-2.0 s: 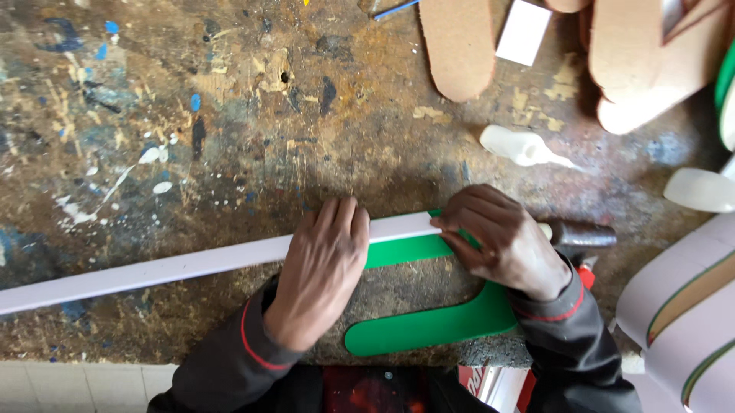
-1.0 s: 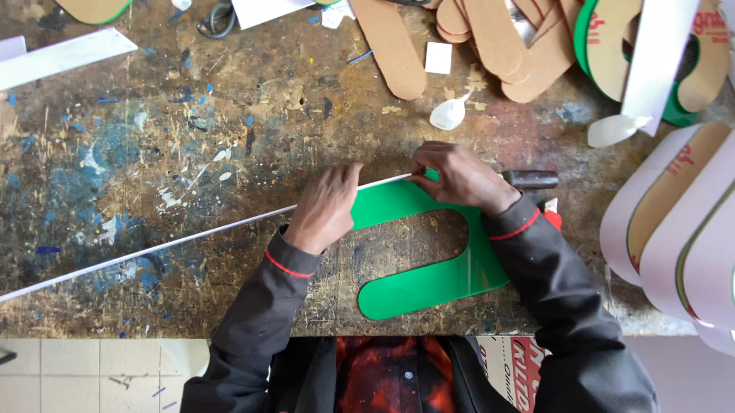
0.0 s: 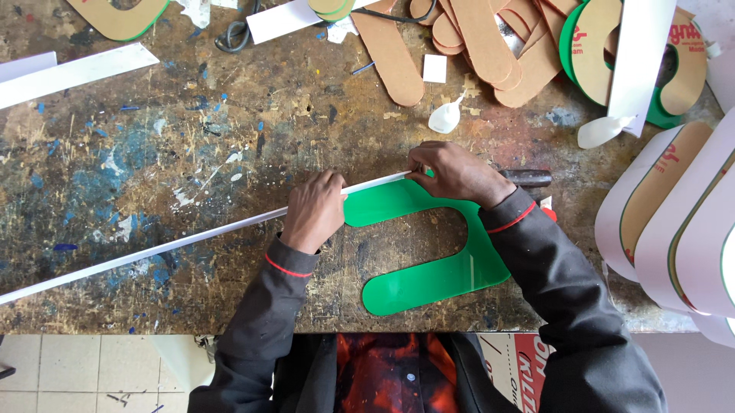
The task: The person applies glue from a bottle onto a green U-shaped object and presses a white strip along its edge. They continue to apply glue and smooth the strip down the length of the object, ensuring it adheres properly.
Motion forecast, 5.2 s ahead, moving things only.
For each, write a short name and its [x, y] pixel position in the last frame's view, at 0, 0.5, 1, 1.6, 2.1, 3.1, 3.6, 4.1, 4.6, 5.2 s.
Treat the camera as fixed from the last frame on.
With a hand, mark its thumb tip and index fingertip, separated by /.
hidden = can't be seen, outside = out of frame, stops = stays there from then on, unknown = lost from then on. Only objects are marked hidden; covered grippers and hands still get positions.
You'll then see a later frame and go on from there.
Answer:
green U-shaped letter: [473, 235] [473, 235] [473, 235] [473, 235] [495, 237] [455, 271] [447, 264] [478, 232] [453, 202] [445, 209]
long white strip: [195, 237] [193, 241] [194, 243] [198, 240] [209, 233] [205, 146] [223, 133] [279, 90] [316, 80] [315, 94]
left hand: [341, 196]/[341, 186] [338, 197]/[344, 181] [331, 199]/[347, 182] [335, 201]/[350, 177] [337, 199]/[350, 176] [358, 161]/[390, 164] [385, 150]/[406, 159] [381, 150]/[417, 158] [396, 153]/[413, 148] [383, 145]/[395, 144]
right hand: [409, 178]/[417, 176] [410, 178]/[416, 175] [411, 179]/[413, 174] [441, 309]/[420, 248] [410, 314]/[401, 286] [343, 325]/[335, 271] [336, 321]/[334, 272] [377, 277]/[371, 265] [437, 172]/[428, 176] [429, 178]/[428, 176]

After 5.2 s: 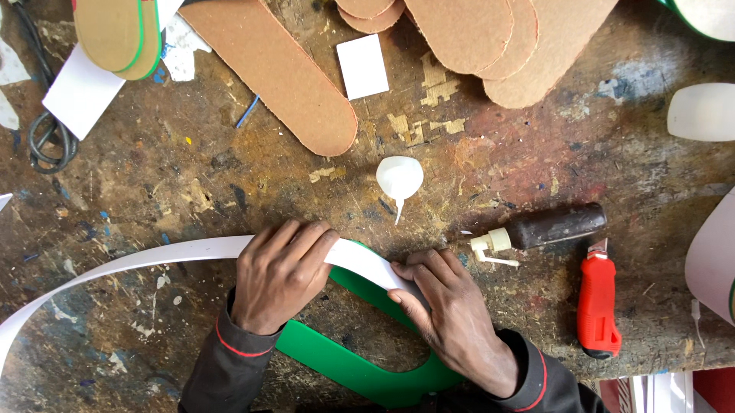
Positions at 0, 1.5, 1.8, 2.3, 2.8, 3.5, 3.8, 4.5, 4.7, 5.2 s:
green U-shaped letter: [413, 381] [415, 382] [435, 368] [451, 363] [459, 370] stops
long white strip: [172, 252] [180, 245] [146, 265] [137, 256] [132, 256] [120, 269] [104, 286] [99, 288] [98, 290] [107, 283]
white glue bottle with long nozzle: [400, 178] [400, 178] [400, 178] [402, 167] [448, 342] [388, 340] [389, 346] [502, 301] [507, 219] [505, 198]
dark brown spray bottle: [544, 227] [544, 227] [544, 227] [544, 227] [544, 227] [544, 227] [544, 227] [544, 227] [538, 235] [523, 253]
left hand: [318, 241]/[334, 236] [329, 239]/[347, 236] [325, 246]/[347, 238] [334, 225]/[354, 222] [338, 225]/[356, 227] [333, 231]/[351, 229] [334, 241]/[351, 237] [334, 236]/[353, 231] stops
right hand: [392, 296]/[395, 269] [393, 291]/[397, 271] [389, 288]/[409, 266] [392, 189]/[420, 146] [433, 347]/[462, 341] [369, 332]/[377, 338] [374, 338]/[376, 344] [485, 306]/[545, 301] [489, 226]/[570, 182] [531, 282]/[548, 242]

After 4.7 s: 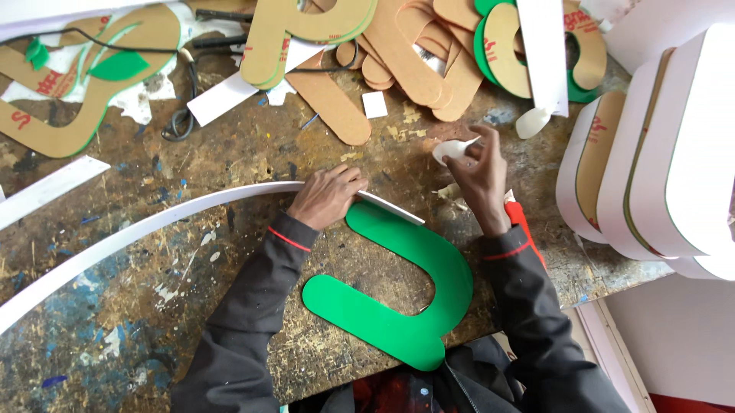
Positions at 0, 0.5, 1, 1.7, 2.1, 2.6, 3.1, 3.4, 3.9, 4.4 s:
green U-shaped letter: [446, 293] [446, 293] [446, 293] [446, 293] [446, 293] [446, 293] [446, 293] [446, 293] [446, 293] [440, 310]
dark brown spray bottle: [474, 186] [468, 197] [426, 207] [389, 196] [392, 196] [384, 194] [387, 192] [436, 173] [454, 206] [472, 203]
right hand: [445, 157]/[474, 125] [477, 216]/[479, 185] [407, 213]/[419, 212] [369, 202]/[365, 178] [374, 203]/[362, 172] [365, 212]/[354, 154] [369, 206]/[354, 152] [419, 169]/[421, 151] [445, 199]/[461, 191] [423, 270]/[435, 236]

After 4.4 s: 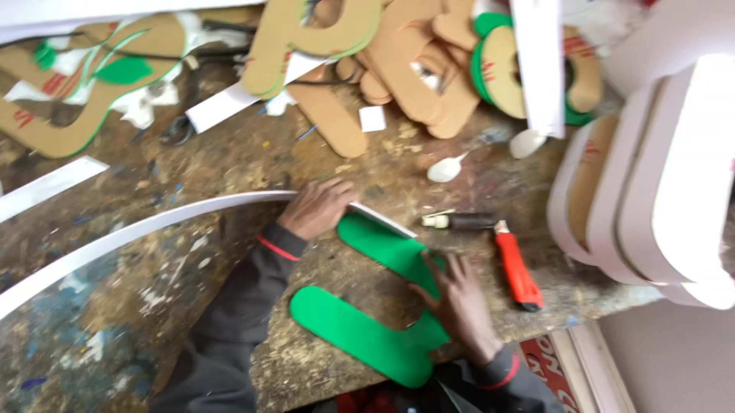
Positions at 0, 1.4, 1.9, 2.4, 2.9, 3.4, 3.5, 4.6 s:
green U-shaped letter: [427, 327] [385, 317] [382, 308] [379, 308] [379, 304] [377, 300] stops
long white strip: [178, 215] [245, 163] [260, 156] [259, 158] [263, 156] [264, 156] [267, 155] [263, 166]
left hand: [343, 205]/[352, 204] [353, 211]/[367, 211] [361, 207]/[370, 208] [360, 210]/[366, 208] [360, 208]/[369, 206] [363, 210]/[368, 206] [367, 205]/[368, 204] [363, 213]/[368, 208]
right hand: [412, 286]/[424, 252] [389, 248]/[385, 242] [385, 259]/[382, 245] [384, 259]/[382, 246] [385, 254]/[383, 245] [383, 237]/[383, 232] stops

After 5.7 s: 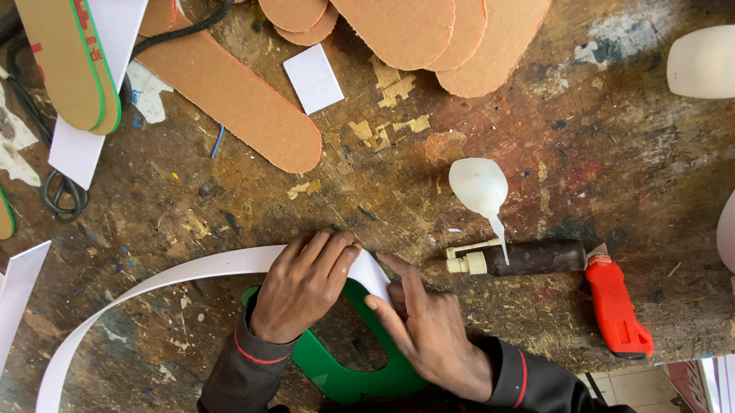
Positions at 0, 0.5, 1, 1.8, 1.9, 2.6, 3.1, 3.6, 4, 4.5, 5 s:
long white strip: [155, 281] [160, 284] [161, 282] [146, 306] [140, 315] [139, 311] [142, 299] [144, 299] [141, 305] stops
white glue bottle with long nozzle: [479, 188] [479, 188] [479, 188] [479, 188] [479, 188] [471, 182] [414, 392] [379, 343] [381, 342] [384, 326] [394, 334]
left hand: [353, 252]/[353, 248] [349, 253]/[346, 251] [347, 250]/[347, 251] [351, 254]/[353, 252] [347, 255]/[352, 254] [340, 238]/[354, 231] [347, 230]/[357, 218] [347, 229]/[361, 219] [341, 234]/[358, 225] [337, 239]/[357, 231] [338, 245]/[357, 234]
right hand: [374, 301]/[385, 255] [369, 295]/[373, 262] [371, 295]/[373, 263] [370, 292]/[389, 257] [376, 290]/[383, 262] [442, 201]/[496, 181] [395, 398]/[416, 394] [360, 346]/[369, 348] [361, 349]/[368, 351] [365, 340]/[368, 338] [373, 350]/[376, 351]

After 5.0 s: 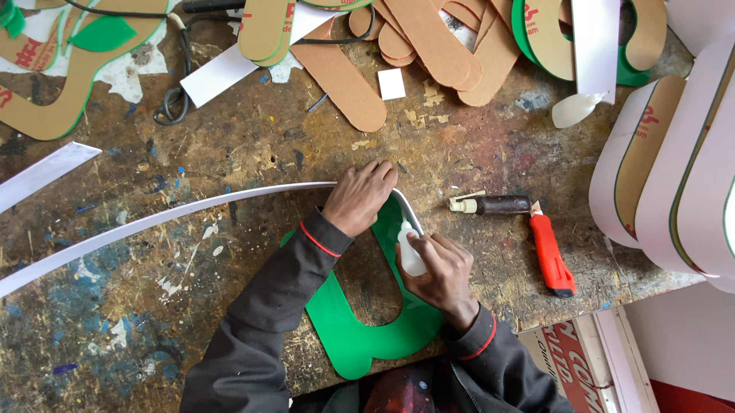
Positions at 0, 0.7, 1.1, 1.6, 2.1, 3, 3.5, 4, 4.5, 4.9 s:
green U-shaped letter: [404, 324] [404, 324] [404, 324] [404, 324] [404, 324] [404, 324] [404, 324] [411, 302] [389, 286] [391, 289]
long white strip: [189, 208] [197, 204] [194, 205] [194, 205] [193, 207] [192, 207] [198, 204] [238, 177] [280, 159] [275, 174]
white glue bottle with long nozzle: [411, 251] [500, 155] stops
dark brown spray bottle: [494, 205] [494, 205] [483, 201] [504, 205] [464, 216] [424, 206] [461, 149] [452, 149] stops
left hand: [368, 198]/[391, 181] [365, 197]/[389, 180] [366, 196]/[388, 178] [366, 196]/[390, 177] [367, 196]/[389, 177] [369, 194]/[390, 182] [366, 203]/[391, 181] [384, 184]/[386, 188] [361, 178]/[364, 172] [371, 176]/[369, 179]
right hand: [401, 251]/[408, 241] [502, 176]/[539, 157] [479, 216]/[484, 205] [481, 202]/[481, 209] [470, 201]/[445, 215] [396, 205]/[417, 191] [465, 178]/[486, 176] [402, 197]/[402, 195] [401, 201]/[405, 205] [402, 199]/[402, 209]

